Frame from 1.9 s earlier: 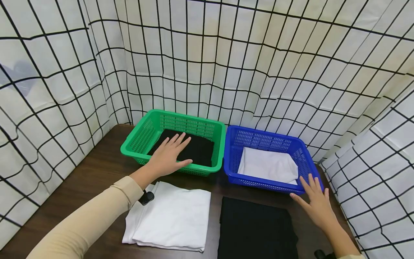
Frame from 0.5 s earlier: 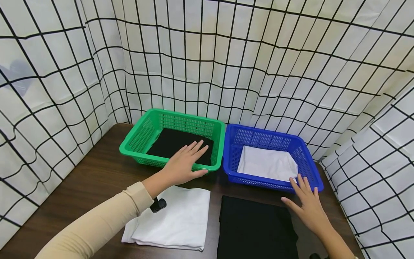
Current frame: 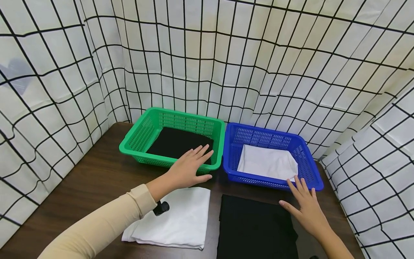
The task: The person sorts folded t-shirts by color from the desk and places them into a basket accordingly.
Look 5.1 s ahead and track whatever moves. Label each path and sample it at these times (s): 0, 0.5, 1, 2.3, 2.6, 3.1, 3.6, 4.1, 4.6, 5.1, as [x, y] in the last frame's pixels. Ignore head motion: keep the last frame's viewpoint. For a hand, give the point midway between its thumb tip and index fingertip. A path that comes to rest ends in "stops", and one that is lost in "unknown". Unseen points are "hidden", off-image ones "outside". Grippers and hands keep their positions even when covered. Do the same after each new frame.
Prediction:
right hand: [274, 188] [273, 190] [273, 194] [270, 202] [268, 203] [268, 206] [269, 210] [271, 212] [273, 211] [275, 212]

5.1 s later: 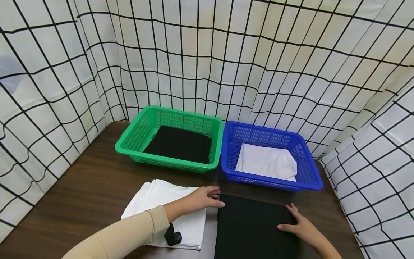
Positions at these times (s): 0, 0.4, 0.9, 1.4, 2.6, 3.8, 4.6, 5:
left hand: [214, 195] [214, 195] [215, 195] [214, 195] [219, 207] [217, 212] [214, 216] [215, 217]
right hand: [273, 212] [273, 212] [272, 211] [274, 209] [275, 215] [278, 220] [277, 227] [277, 227]

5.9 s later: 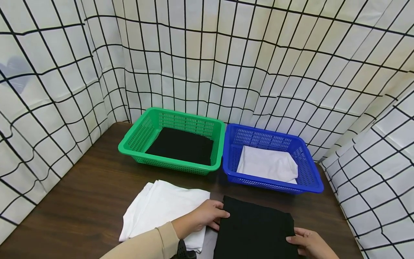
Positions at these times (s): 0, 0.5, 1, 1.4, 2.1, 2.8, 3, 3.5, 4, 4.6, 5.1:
folded black t-shirt: [256, 232] [257, 231] [257, 229] [256, 228] [251, 220] [246, 207] [243, 204] [238, 193] [234, 179] [231, 165] [225, 152]
left hand: [222, 214] [224, 212] [223, 211] [221, 206] [213, 196] [207, 182] [206, 178] [201, 168] [195, 153] [193, 142] [189, 133]
right hand: [276, 233] [280, 230] [279, 230] [280, 228] [275, 216] [269, 200] [268, 196] [265, 185] [263, 171] [256, 161] [256, 147]

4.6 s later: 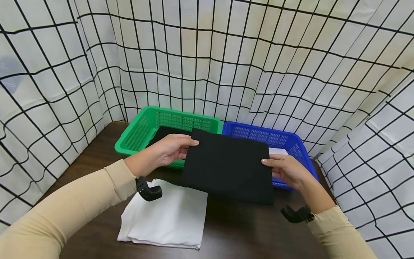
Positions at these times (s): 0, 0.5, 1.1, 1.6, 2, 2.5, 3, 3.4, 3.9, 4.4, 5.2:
folded black t-shirt: [228, 163] [222, 150] [216, 141] [208, 135] [202, 130] [194, 127] [189, 127] [184, 128] [183, 132] [182, 137] [180, 139]
left hand: [190, 140] [186, 131] [181, 122] [173, 116] [169, 110] [165, 107] [159, 107] [154, 108] [155, 113] [153, 116] [153, 122]
right hand: [253, 159] [252, 145] [244, 136] [236, 129] [226, 125] [219, 123] [212, 122] [206, 123] [205, 126] [202, 129] [199, 135]

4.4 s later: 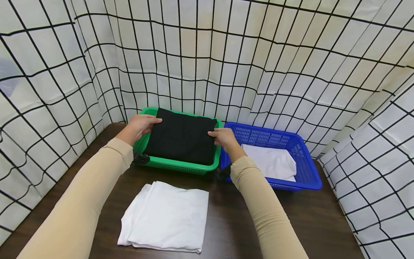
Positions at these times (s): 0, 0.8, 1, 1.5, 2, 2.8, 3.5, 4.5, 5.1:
left hand: [153, 118] [152, 123] [152, 124] [152, 128] [149, 133] [144, 134] [141, 135] [145, 146] [143, 163]
right hand: [203, 130] [200, 136] [199, 136] [197, 136] [197, 138] [197, 141] [211, 152] [227, 174] [222, 183]

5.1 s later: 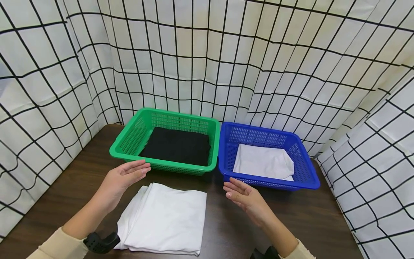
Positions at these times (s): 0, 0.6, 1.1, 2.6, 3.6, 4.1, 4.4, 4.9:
left hand: [139, 165] [133, 178] [126, 184] [126, 197] [131, 201] [134, 202] stops
right hand: [220, 184] [209, 198] [205, 210] [201, 213] [194, 209] [190, 209] stops

